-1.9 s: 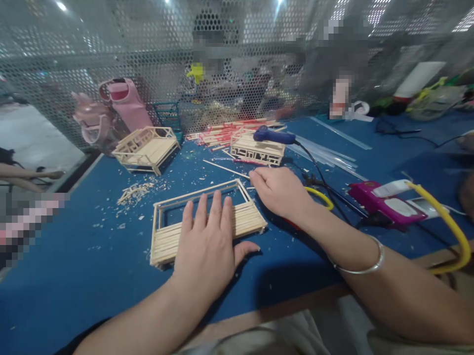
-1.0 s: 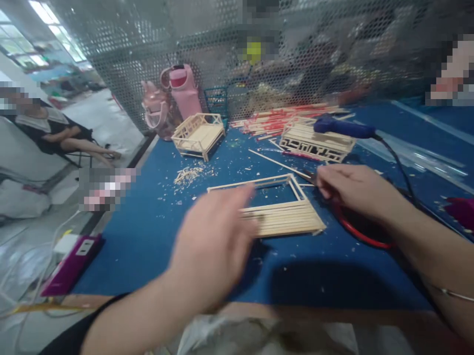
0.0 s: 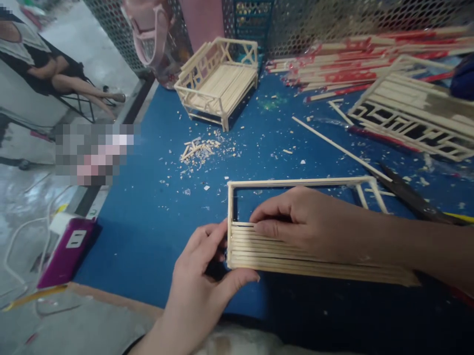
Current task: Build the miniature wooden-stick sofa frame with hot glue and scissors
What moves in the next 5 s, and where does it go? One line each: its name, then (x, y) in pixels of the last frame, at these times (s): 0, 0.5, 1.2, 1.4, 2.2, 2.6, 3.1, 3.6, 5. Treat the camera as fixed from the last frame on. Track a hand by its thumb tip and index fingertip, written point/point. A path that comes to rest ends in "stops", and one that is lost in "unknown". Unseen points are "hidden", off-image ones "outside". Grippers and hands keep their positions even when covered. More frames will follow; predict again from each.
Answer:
left hand: (253, 266)/(236, 221) (252, 263)/(238, 223) (247, 260)/(240, 222) (246, 259)/(239, 223) (247, 260)/(236, 225) (247, 260)/(233, 221) (240, 268)/(201, 210) (350, 218)/(351, 201) (384, 220)/(364, 244)
right hand: (256, 226)/(249, 237) (260, 228)/(249, 244) (259, 231)/(246, 247) (259, 230)/(247, 246) (259, 231)/(246, 246) (258, 228)/(250, 243) unknown

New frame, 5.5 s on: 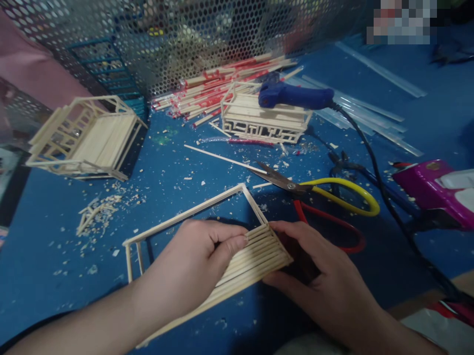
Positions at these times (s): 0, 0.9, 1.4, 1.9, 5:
left hand: (247, 238)/(256, 259) (218, 265)/(228, 267) (218, 274)/(231, 276) (223, 269)/(228, 272) unknown
right hand: (266, 268)/(266, 231) (267, 269)/(274, 232) (267, 275)/(276, 236) (278, 349)/(248, 348) (296, 241)/(324, 255)

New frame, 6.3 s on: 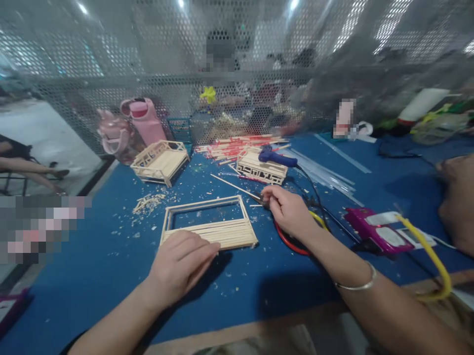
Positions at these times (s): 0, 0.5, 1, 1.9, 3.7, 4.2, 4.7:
left hand: (211, 253)/(222, 250) (271, 269)/(258, 266) (281, 333)/(270, 339) (249, 243)/(231, 222) (168, 238)/(168, 249) (160, 225)/(161, 233) (178, 280)/(144, 210)
right hand: (272, 200)/(261, 199) (277, 205)/(261, 183) (280, 196)/(269, 189) (247, 209)/(250, 222) (257, 222)/(257, 230) unknown

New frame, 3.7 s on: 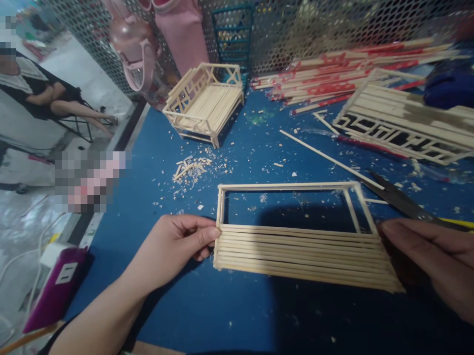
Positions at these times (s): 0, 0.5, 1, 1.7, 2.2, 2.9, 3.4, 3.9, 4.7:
left hand: (222, 230)/(220, 238) (208, 210)/(208, 214) (245, 304)/(185, 189) (244, 279)/(207, 197) (245, 284)/(205, 196) (373, 322)/(357, 217) (380, 278)/(366, 213) (389, 271)/(362, 187) (361, 231)/(340, 240)

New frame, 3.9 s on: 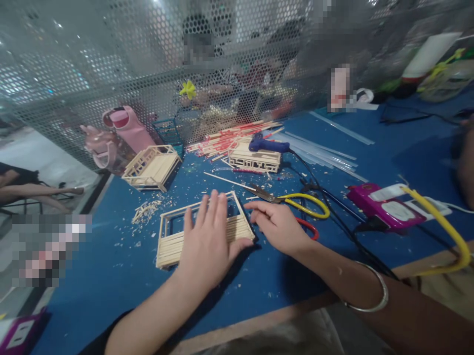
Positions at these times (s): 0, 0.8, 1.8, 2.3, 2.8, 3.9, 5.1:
scissors with red and yellow handles: (281, 201) (281, 201) (281, 201) (281, 201) (286, 205) (272, 199) (272, 199)
long thin wooden stick: (230, 181) (230, 181) (230, 181) (235, 183) (265, 182) (220, 226) (213, 225)
left hand: (244, 233)/(222, 197) (230, 218)/(233, 228) (149, 217)/(158, 215) (156, 232)/(164, 224) (159, 226)/(164, 221) (161, 234)/(162, 223) (162, 229)/(159, 219)
right hand: (257, 211)/(243, 209) (248, 245)/(246, 231) (242, 187)/(242, 192) (242, 189)/(246, 193) (271, 212)/(284, 203) (223, 223)/(225, 228) (241, 209)/(243, 215)

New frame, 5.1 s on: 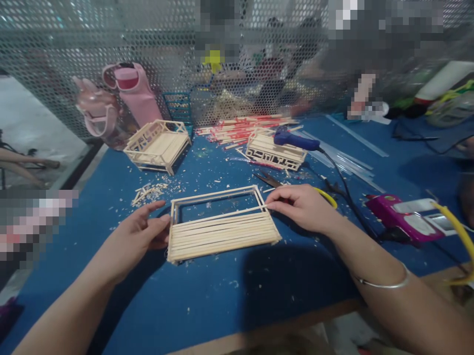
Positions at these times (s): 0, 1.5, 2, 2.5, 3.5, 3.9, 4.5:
scissors with red and yellow handles: (300, 195) (300, 195) (299, 197) (346, 263) (320, 290) (310, 282) (330, 205)
long thin wooden stick: (221, 216) (231, 267) (222, 274) (235, 284) (240, 313) (224, 316) (221, 291)
left hand: (176, 214)/(167, 202) (210, 284)/(207, 231) (239, 275)/(240, 263) (265, 273)/(263, 245) (275, 292)/(290, 288) (259, 292)/(277, 264) (243, 275)/(249, 256)
right hand: (269, 202)/(268, 209) (309, 245)/(298, 255) (295, 203)/(290, 192) (342, 276)/(302, 232) (302, 301)/(294, 287) (300, 291)/(303, 298) (316, 206)/(340, 216)

